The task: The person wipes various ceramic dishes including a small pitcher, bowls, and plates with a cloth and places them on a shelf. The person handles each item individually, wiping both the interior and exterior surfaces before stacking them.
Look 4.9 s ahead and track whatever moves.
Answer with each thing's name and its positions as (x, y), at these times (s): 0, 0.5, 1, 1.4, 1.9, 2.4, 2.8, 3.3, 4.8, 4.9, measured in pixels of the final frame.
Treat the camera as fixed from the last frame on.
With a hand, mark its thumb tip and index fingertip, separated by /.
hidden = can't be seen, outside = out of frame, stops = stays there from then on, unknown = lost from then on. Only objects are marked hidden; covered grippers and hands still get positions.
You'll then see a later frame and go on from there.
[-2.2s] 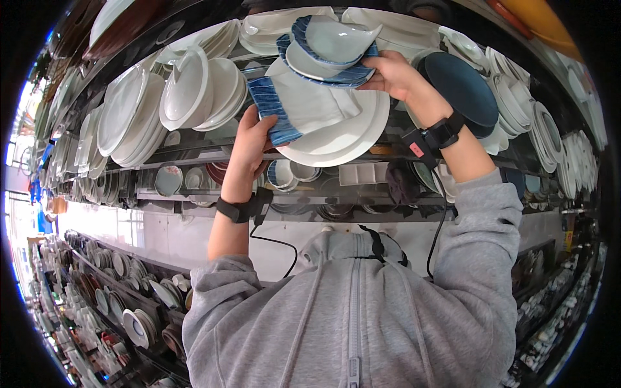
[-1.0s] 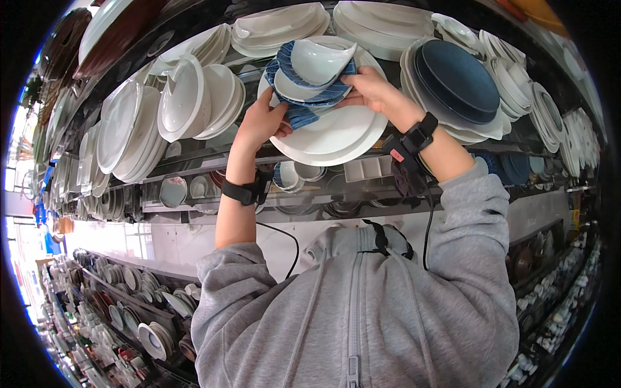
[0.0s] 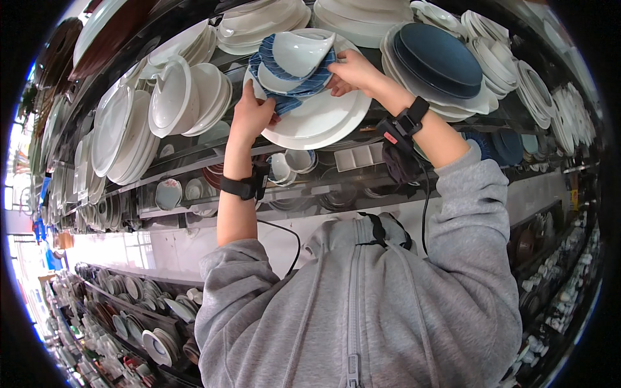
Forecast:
round white plate with blue rim: hidden (473, 151) (473, 151) (473, 151) (473, 151) (464, 152) (472, 159) (482, 192) (387, 223) (384, 223)
dark gray cloth: (401, 162) (401, 162) (401, 162) (401, 162) (401, 162) (401, 162) (401, 162) (401, 162) (389, 159) (389, 159)
left hand: (270, 101)/(249, 84) (263, 107)/(238, 92) (394, 169)/(392, 154) (467, 195)/(468, 186) (451, 166)/(443, 153) (437, 163)/(429, 156) (450, 168)/(444, 161) (462, 197)/(459, 191) (371, 243)/(368, 237) (366, 242)/(365, 237)
right hand: (326, 68)/(333, 63) (365, 101)/(362, 80) (443, 180)/(440, 171) (474, 190)/(474, 184) (474, 169)/(476, 163) (468, 163)/(470, 159) (472, 171)/(472, 168) (481, 200)/(475, 195) (391, 167)/(389, 148) (390, 168)/(390, 150)

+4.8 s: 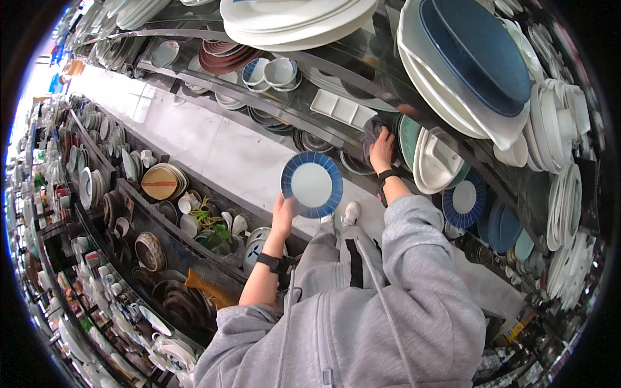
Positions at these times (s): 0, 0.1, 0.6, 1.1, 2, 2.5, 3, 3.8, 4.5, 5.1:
round white plate with blue rim: (311, 184) (309, 184) (305, 191) (287, 205) (263, 221) (254, 233) (263, 237) (279, 254) (280, 244) (267, 233)
dark gray cloth: (374, 134) (370, 133) (312, 172) (295, 208) (317, 206) (297, 209) (280, 207) (250, 226) (276, 196) (274, 238)
left hand: (291, 196)/(294, 189) (287, 192)/(290, 187) (285, 188)/(288, 188) (256, 197)/(265, 197) (234, 210)/(242, 214) (232, 224)/(238, 230) (237, 226)/(244, 231) (249, 230)/(255, 236) (253, 228)/(259, 237) (236, 224)/(245, 227)
right hand: (372, 144)/(383, 126) (369, 144)/(380, 126) (310, 189)/(314, 158) (305, 212)/(285, 201) (316, 214)/(300, 217) (301, 211)/(284, 215) (295, 206)/(277, 205) (267, 224)/(246, 220) (288, 197)/(269, 186) (292, 242)/(273, 249)

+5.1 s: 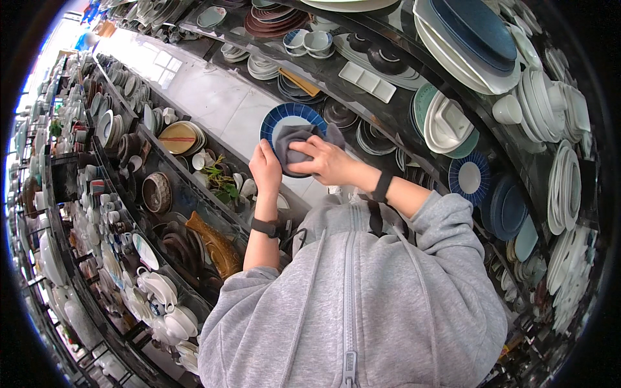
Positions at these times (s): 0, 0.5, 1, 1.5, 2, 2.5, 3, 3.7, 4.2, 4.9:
round white plate with blue rim: (294, 138) (301, 140) (312, 136) (289, 137) (296, 136) (299, 137) (301, 139) (286, 126) (305, 146) (313, 126)
dark gray cloth: (299, 145) (353, 146) (353, 151) (328, 120) (310, 122) (312, 115) (337, 120) (329, 133) (310, 106) (346, 143)
left hand: (263, 139)/(268, 149) (267, 141)/(271, 154) (289, 139)/(276, 132) (284, 128)/(288, 128) (294, 140)/(294, 137) (296, 143)/(296, 140) (297, 145)/(296, 144) (275, 137)/(277, 131) (300, 148)/(300, 145) (309, 152)/(308, 141)
right hand: (310, 168)/(292, 168) (340, 122)/(340, 120) (327, 135)/(328, 123) (313, 143)/(305, 135) (309, 133)/(296, 119) (311, 124)/(303, 106) (329, 121)/(319, 103) (331, 143)/(325, 122) (317, 127)/(298, 109) (339, 118)/(341, 107)

